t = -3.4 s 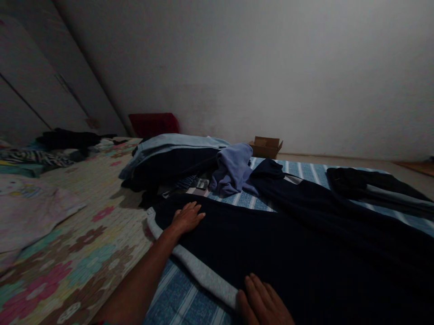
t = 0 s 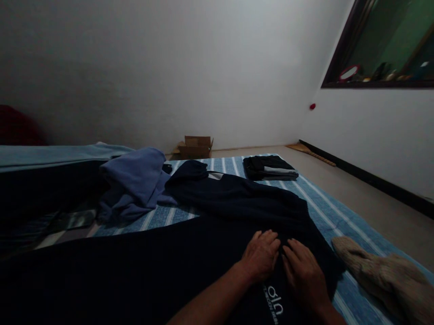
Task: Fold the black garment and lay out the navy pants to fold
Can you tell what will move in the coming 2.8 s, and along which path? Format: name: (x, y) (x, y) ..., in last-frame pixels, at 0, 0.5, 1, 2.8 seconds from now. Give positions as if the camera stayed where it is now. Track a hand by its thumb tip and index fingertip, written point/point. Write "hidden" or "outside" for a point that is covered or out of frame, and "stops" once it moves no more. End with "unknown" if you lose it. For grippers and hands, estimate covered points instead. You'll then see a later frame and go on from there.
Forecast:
left hand: (280, 254)/(282, 245) (286, 247)/(287, 237) (288, 245)/(287, 235) (293, 255)/(286, 233)
right hand: (284, 259)/(282, 250) (287, 267)/(282, 252) (287, 270)/(287, 259) (292, 273)/(278, 260)

